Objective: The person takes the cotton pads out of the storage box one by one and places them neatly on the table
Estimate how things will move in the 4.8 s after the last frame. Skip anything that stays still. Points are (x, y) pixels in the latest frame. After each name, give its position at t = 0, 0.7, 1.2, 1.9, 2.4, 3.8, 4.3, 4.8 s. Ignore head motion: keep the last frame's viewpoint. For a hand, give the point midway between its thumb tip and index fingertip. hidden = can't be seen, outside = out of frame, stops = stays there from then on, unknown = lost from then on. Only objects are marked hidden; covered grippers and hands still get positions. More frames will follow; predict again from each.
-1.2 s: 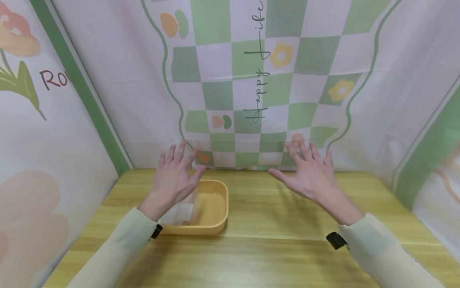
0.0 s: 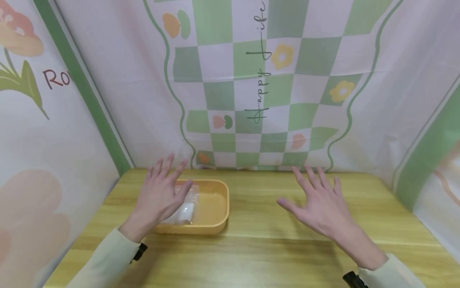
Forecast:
left hand: (199, 170) (192, 179) (181, 187) (160, 202) (160, 208) (171, 208) stops
right hand: (297, 183) (298, 200) (301, 211) (307, 245) (308, 243) (213, 198) stops

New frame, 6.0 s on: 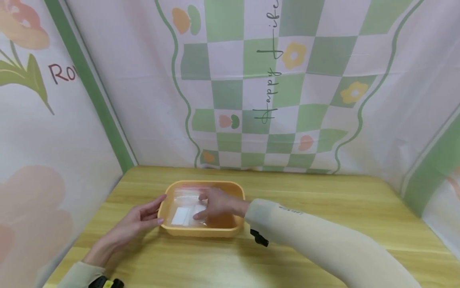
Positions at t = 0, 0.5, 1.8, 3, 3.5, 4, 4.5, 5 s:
cotton pad in clear zip bag: (190, 206) (188, 207) (189, 206) (229, 188) (257, 182) (268, 196) (270, 203) (271, 206)
right hand: (205, 209) (206, 207) (198, 198) (240, 173) (269, 170) (282, 183) (284, 191) (283, 194)

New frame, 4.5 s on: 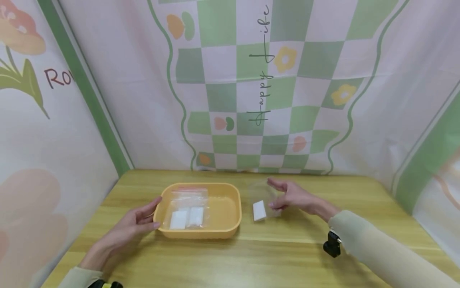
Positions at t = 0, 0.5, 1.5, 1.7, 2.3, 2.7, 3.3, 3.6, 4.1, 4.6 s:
cotton pad in clear zip bag: (264, 199) (265, 202) (261, 202) (261, 203) (259, 204) (252, 194) stops
right hand: (279, 191) (278, 194) (278, 198) (279, 198) (276, 205) (273, 195) (222, 195) (213, 199) (210, 199) (199, 197)

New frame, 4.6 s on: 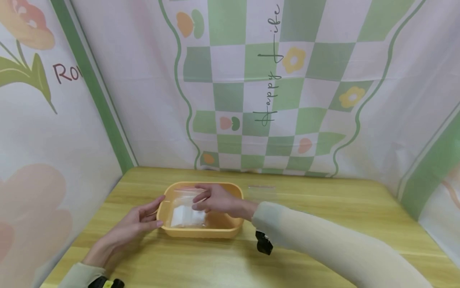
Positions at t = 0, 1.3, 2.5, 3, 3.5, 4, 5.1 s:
cotton pad in clear zip bag: (190, 207) (194, 200) (249, 183) (277, 194) (290, 200) (293, 204) (295, 205)
right hand: (203, 196) (207, 197) (264, 176) (293, 187) (307, 193) (310, 199) (311, 202)

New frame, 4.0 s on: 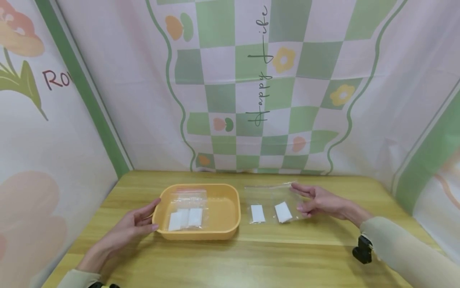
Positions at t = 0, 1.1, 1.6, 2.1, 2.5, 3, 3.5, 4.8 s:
right hand: (305, 197) (306, 200) (305, 202) (305, 204) (305, 205) (297, 193) (256, 187) (210, 205)

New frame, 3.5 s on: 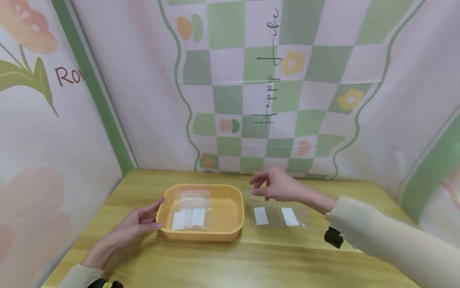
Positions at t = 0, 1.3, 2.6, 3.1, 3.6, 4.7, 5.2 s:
cotton pad in clear zip bag: (195, 210) (195, 210) (193, 203) (200, 197) (223, 186) (304, 193) (318, 204)
right hand: (261, 189) (214, 205) (203, 201) (214, 192) (237, 180) (321, 187) (337, 197)

